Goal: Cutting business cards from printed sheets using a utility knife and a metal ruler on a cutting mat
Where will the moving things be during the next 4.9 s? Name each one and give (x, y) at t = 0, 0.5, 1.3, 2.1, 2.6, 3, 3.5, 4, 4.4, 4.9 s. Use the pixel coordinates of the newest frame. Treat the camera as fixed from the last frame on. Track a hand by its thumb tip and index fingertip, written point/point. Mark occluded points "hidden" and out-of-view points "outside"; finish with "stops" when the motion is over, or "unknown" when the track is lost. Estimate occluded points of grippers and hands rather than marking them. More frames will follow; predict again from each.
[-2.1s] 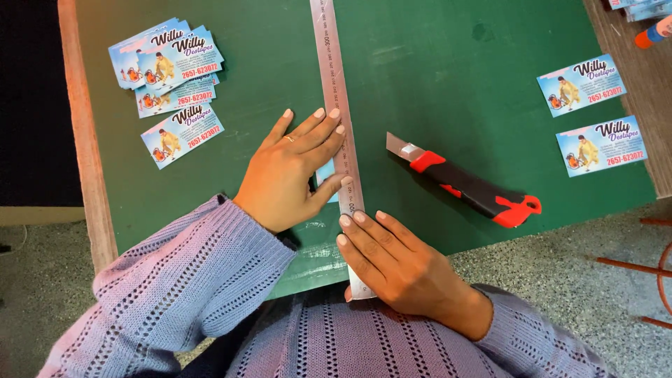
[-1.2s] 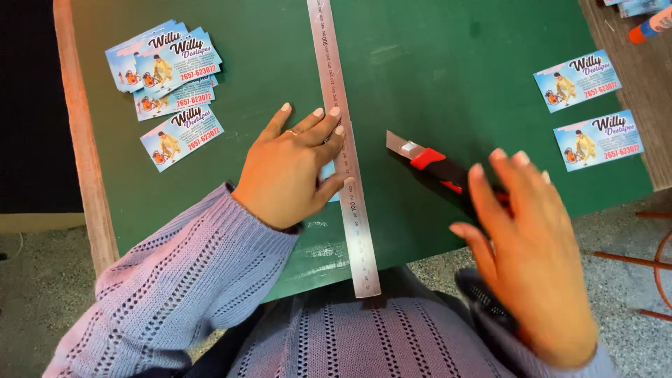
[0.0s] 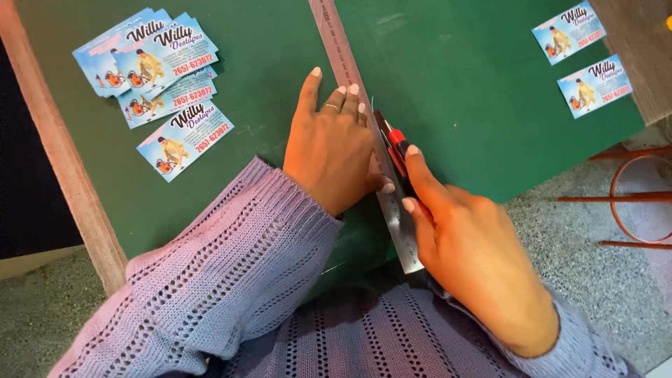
metal ruler: (355, 94) (357, 100) (359, 100) (406, 85) (378, 41) (378, 41) (378, 41) (378, 41) (392, 69) (368, 78)
red and black utility knife: (405, 163) (462, 262) (521, 104) stops
blue business card: hidden hidden (350, 148) (478, 326) outside hidden hidden hidden hidden hidden
blue business card: (594, 86) (594, 86) (594, 86) (594, 86) (594, 86) (594, 86) (603, 92) (558, 210) (389, 126) (389, 113)
left hand: (396, 183)/(365, 108) (388, 182)/(360, 108) (384, 236)/(354, 155) outside/(466, 324) (600, 201)/(594, 206) (567, 153)/(561, 159) (587, 135)/(573, 140) (606, 253)/(576, 253) (391, 150)/(390, 144) (403, 128)/(386, 85)
right hand: (410, 208)/(411, 152) (479, 313)/(473, 251) (494, 252)/(477, 234) (528, 280)/(499, 250) outside unknown

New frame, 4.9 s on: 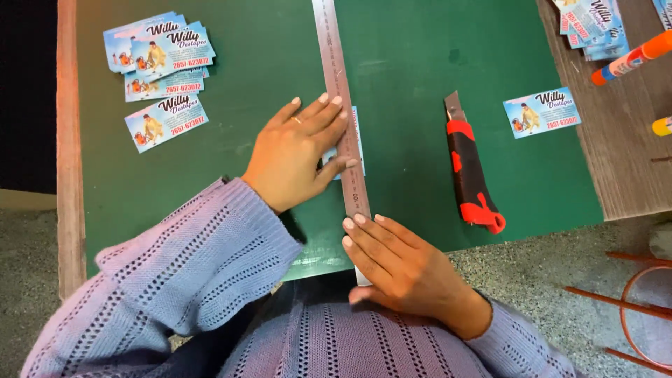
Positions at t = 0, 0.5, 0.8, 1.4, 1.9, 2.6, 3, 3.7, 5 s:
red and black utility knife: (469, 168) (469, 168) (469, 168) (469, 168) (469, 168) (456, 163) (384, 152) (387, 212) (479, 150)
blue business card: (342, 144) (337, 145) (336, 143) (339, 143) (340, 143) (332, 160) (332, 160) hidden (326, 146)
left hand: (353, 161)/(346, 119) (357, 169)/(348, 121) (356, 168)/(349, 119) (357, 169)/(349, 118) (358, 169)/(350, 119) (355, 190)/(346, 115) (362, 199)/(350, 111) (365, 202)/(354, 110) (345, 222)/(333, 144)
right hand: (344, 306)/(347, 241) (347, 294)/(354, 235) (348, 295)/(355, 235) (351, 297)/(356, 235) (351, 298)/(357, 235) (452, 186)/(476, 149) (383, 179)/(394, 136) (391, 253)/(398, 199) (360, 262)/(347, 245)

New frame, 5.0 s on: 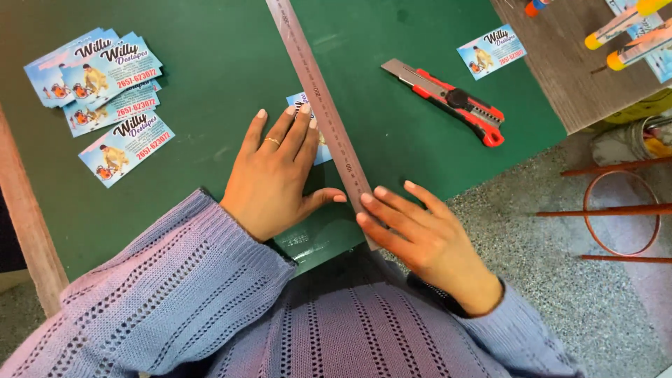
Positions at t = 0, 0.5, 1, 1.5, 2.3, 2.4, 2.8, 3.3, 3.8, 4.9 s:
metal ruler: (318, 92) (369, 58) (369, 58) (369, 58) (369, 58) (369, 58) (354, 80) (317, 82) (327, 80) (328, 83)
blue business card: (313, 128) (413, 261) hidden hidden hidden hidden hidden hidden hidden hidden
blue business card: (491, 51) (491, 51) (491, 51) (491, 51) (381, 191) (338, 164) (326, 139) (328, 141) stops
left hand: (349, 198)/(317, 126) (416, 292)/(415, 286) (464, 201)/(470, 198) (442, 179)/(449, 177) (403, 215)/(401, 203) (366, 182)/(361, 173) (344, 177)/(331, 149) (348, 162)/(329, 111) stops
right hand: (375, 231)/(360, 218) (481, 268)/(428, 202) outside (533, 59)/(516, 34) (455, 242)/(460, 192) (441, 253)/(431, 190) (422, 242)/(406, 211) (388, 248)/(376, 216) (388, 245)/(377, 213) (387, 242)/(377, 213)

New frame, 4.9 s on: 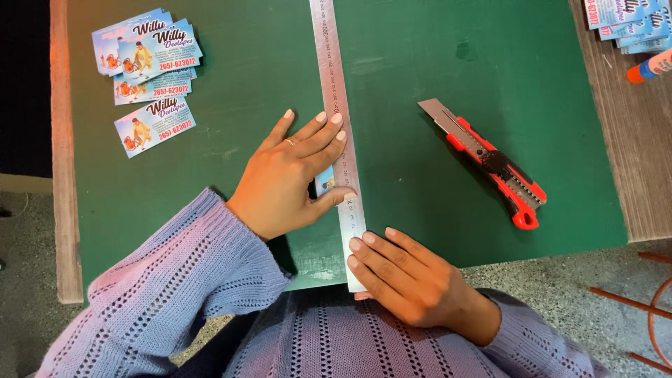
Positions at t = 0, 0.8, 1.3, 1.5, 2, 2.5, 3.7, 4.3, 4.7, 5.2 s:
metal ruler: (338, 113) (334, 106) (334, 108) (333, 105) (333, 110) (295, 104) (309, 57) stops
red and black utility knife: (486, 162) (401, 178) (366, 183) (363, 186) (379, 256) (546, 182) (534, 184) stops
blue business card: (329, 173) (329, 173) (329, 173) (329, 173) (329, 173) (329, 173) hidden outside outside outside
stack of blue business cards: (628, 18) (628, 18) (628, 18) (628, 18) (628, 18) (628, 18) (628, 18) (595, 28) (595, 14) (595, 1)
left hand: (351, 195)/(346, 138) (351, 211)/(345, 135) (355, 211)/(349, 129) (360, 214)/(349, 129) (362, 214)/(346, 130) (311, 202)/(300, 139) outside (572, 23)/(645, 4) outside outside
right hand: (350, 297)/(352, 261) (413, 210)/(422, 168) (376, 214)/(382, 171) (370, 220)/(375, 171) (389, 312)/(394, 253) (533, 221)/(549, 173) (553, 309)/(506, 307) outside outside outside

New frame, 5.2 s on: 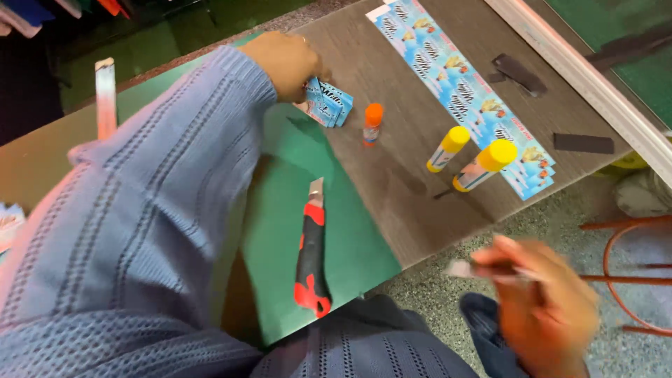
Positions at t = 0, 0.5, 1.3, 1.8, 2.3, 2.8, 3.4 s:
blue business card: (499, 273) (259, 183) hidden hidden hidden hidden hidden
stack of blue business cards: (323, 101) (276, 149) (261, 153) (251, 161) (255, 157) (248, 151) (321, 64)
left hand: (299, 98)/(321, 87) (255, 183)/(256, 137) (266, 180)/(229, 119) (234, 151)/(229, 153) (241, 185)/(224, 132) (229, 163)/(230, 149) outside
right hand: (498, 261)/(499, 242) (304, 167)/(289, 166) (270, 170)/(247, 132) (263, 170)/(245, 149) (266, 171)/(244, 133) (268, 160)/(242, 143) (331, 80)/(339, 55)

